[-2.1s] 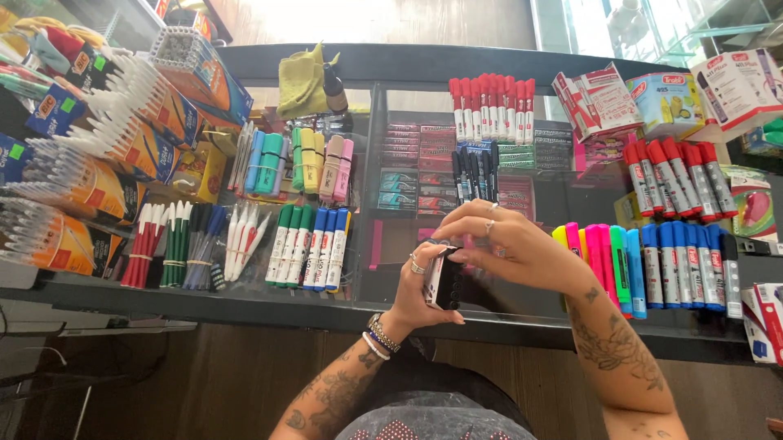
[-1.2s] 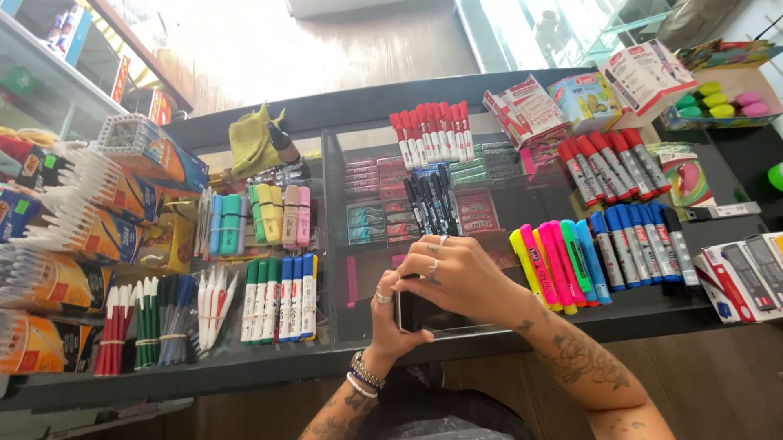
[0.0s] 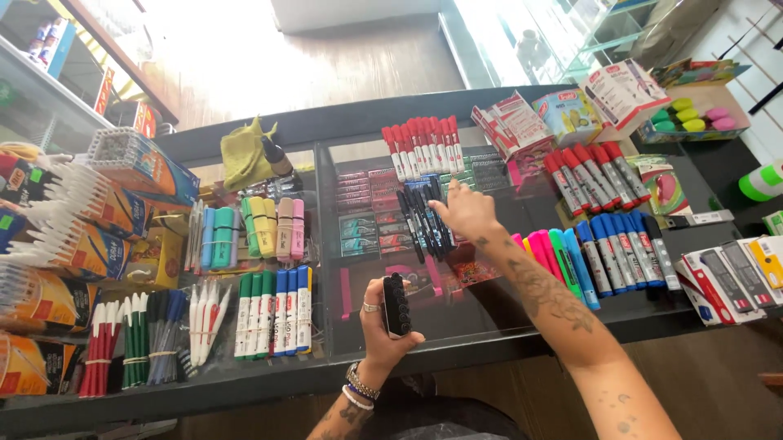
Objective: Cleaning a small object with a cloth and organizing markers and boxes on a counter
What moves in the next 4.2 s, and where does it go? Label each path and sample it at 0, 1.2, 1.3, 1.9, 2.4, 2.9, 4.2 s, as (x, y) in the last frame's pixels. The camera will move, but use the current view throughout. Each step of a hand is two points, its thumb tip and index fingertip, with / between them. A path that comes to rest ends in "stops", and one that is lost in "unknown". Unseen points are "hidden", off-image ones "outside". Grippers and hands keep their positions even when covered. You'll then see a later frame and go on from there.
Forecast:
slim black marker: (440, 205) (473, 229) (466, 241) (426, 282) hidden hidden hidden
left hand: (421, 339)/(394, 281) (432, 344)/(404, 283) (433, 346)/(404, 284) (441, 351)/(406, 286) (438, 348)/(404, 286) (439, 350)/(407, 287) (438, 340)/(402, 284)
right hand: (430, 200)/(455, 178) (466, 238)/(496, 196) (462, 251)/(495, 199) (415, 295)/(418, 261) (437, 233)/(431, 225) (409, 299)/(408, 295) (405, 293)/(415, 291)

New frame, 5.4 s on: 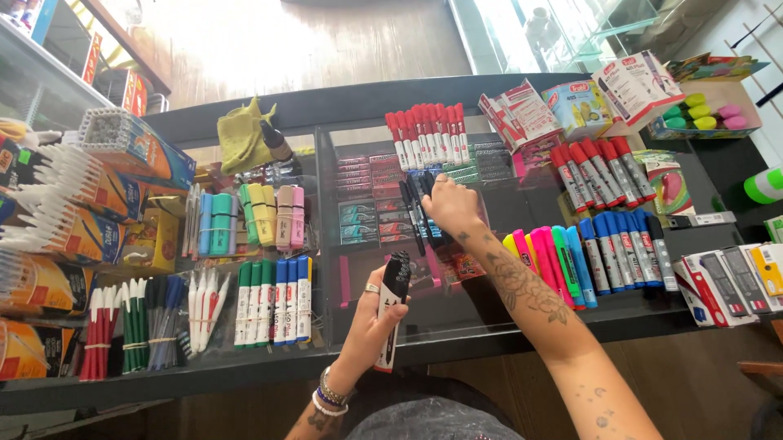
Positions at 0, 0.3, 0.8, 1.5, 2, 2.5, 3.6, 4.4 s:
white box of black markers: (393, 306) (379, 290) (393, 280) (379, 307) (380, 292) (401, 294) stops
slim black marker: (433, 199) (436, 198) (455, 222) hidden hidden hidden hidden hidden
slim black marker: (430, 212) (430, 212) (430, 212) (430, 212) (438, 187) (405, 227) hidden hidden
left hand: (404, 303)/(401, 265) (391, 292)/(382, 255) (424, 313)/(390, 259) (386, 298)/(396, 268) (410, 311)/(383, 249) (428, 320)/(415, 257) (412, 317)/(411, 267) (415, 304)/(410, 258)
right hand: (425, 197)/(443, 183) (427, 192)/(445, 192) (455, 217)/(477, 185) (474, 168)/(479, 147) (437, 196)/(445, 193) (399, 243)/(407, 191) (416, 199)/(431, 188) (414, 219)/(425, 190)

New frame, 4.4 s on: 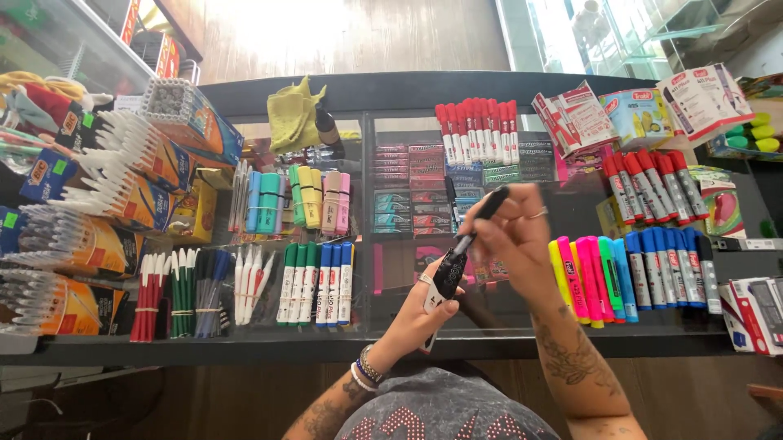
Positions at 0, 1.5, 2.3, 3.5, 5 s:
white box of black markers: (442, 290) (434, 331) (422, 283) (417, 297) (426, 298)
slim black marker: (451, 203) (451, 203) (468, 192) hidden hidden
left hand: (458, 304)/(453, 257) (448, 323)/(449, 295) (451, 297)/(431, 254) (450, 306)/(445, 283) (428, 309)/(423, 278)
right hand: (478, 225)/(491, 197) (424, 260)/(425, 274) (463, 195)/(469, 194) (419, 285)/(401, 272) (436, 309)/(435, 283)

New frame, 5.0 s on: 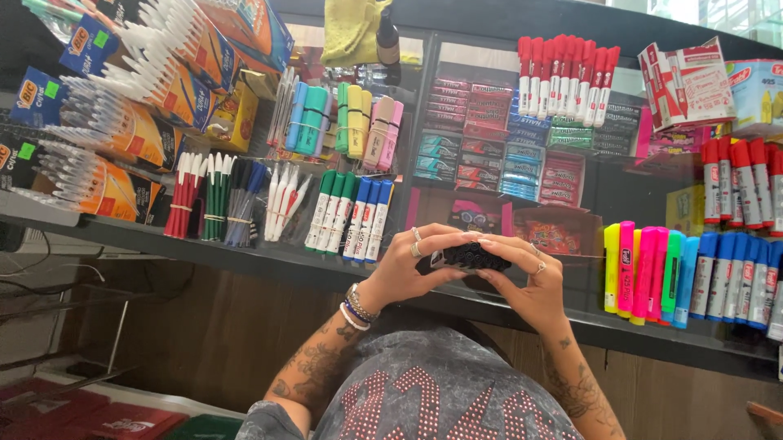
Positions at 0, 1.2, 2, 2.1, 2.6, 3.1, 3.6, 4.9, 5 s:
white box of black markers: (469, 258) (458, 258) (476, 270) (472, 272) (462, 270) (463, 266) (459, 269) (471, 284) (472, 284)
left hand: (468, 270)/(472, 237) (460, 273)/(459, 217) (462, 282)/(448, 228) (457, 284)/(446, 230) (454, 280)/(454, 264) (456, 271)/(456, 263) (450, 272)/(451, 265) (473, 292)/(487, 266) (472, 290)/(485, 264)
right hand: (476, 272)/(481, 245) (445, 265)/(459, 244) (446, 281)/(505, 231) (449, 283)/(510, 235) (450, 284)/(467, 269) (452, 269)/(460, 260) (452, 274)/(459, 266) (475, 294)/(477, 261) (475, 292)/(479, 259)

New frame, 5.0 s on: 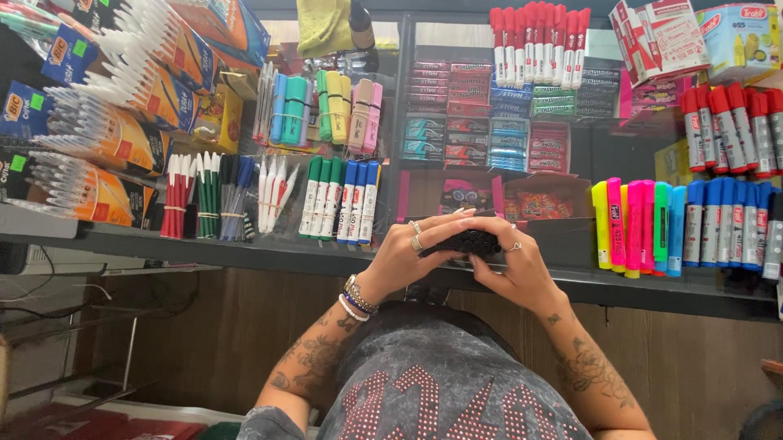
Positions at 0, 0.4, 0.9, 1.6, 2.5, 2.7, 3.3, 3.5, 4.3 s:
white box of black markers: (462, 246) (463, 244) (464, 241) (462, 239) (461, 238) (464, 237) (468, 233) (470, 224) (457, 84)
left hand: (463, 251)/(472, 222) (464, 251)/(471, 220) (463, 249)/(470, 217) (463, 247)/(468, 214) (466, 252)/(466, 216) (470, 250)/(470, 210) (467, 251)/(464, 223) (465, 242)/(451, 221) (445, 252)/(437, 218)
right hand: (467, 255)/(467, 221) (469, 252)/(469, 223) (473, 251)/(469, 219) (475, 251)/(468, 218) (473, 253)/(477, 225) (473, 258)/(480, 221) (463, 246)/(468, 227) (461, 240)/(471, 224) (461, 111)/(462, 111)

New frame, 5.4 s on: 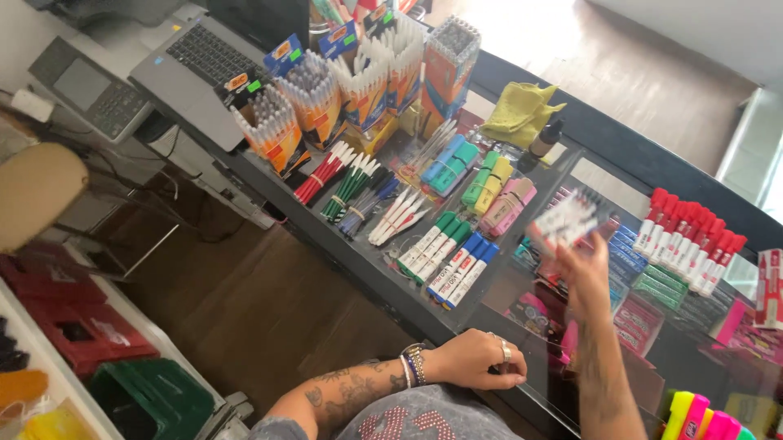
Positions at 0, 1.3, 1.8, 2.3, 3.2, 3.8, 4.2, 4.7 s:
white box of black markers: (568, 221) (573, 175) stops
red and white marker box: (772, 287) outside outside (539, 315) (548, 346) (548, 340) (562, 343) (571, 348)
white marker with red cap: hidden hidden hidden hidden (741, 261) (660, 370) (630, 367) (630, 371)
left hand: (519, 380)/(518, 379) (530, 380)/(513, 379) (534, 378)/(532, 373) (583, 343)/(571, 304) (575, 368)/(566, 320) (567, 368)/(556, 318) (557, 369)/(560, 332) (561, 367)/(567, 339)
right hand: (557, 246)/(588, 230) (771, 305)/outside (766, 290)/outside (562, 368)/(644, 327) (730, 252)/(753, 251) (670, 388)/(694, 374) (647, 373)/(648, 358) (631, 377)/(631, 363)

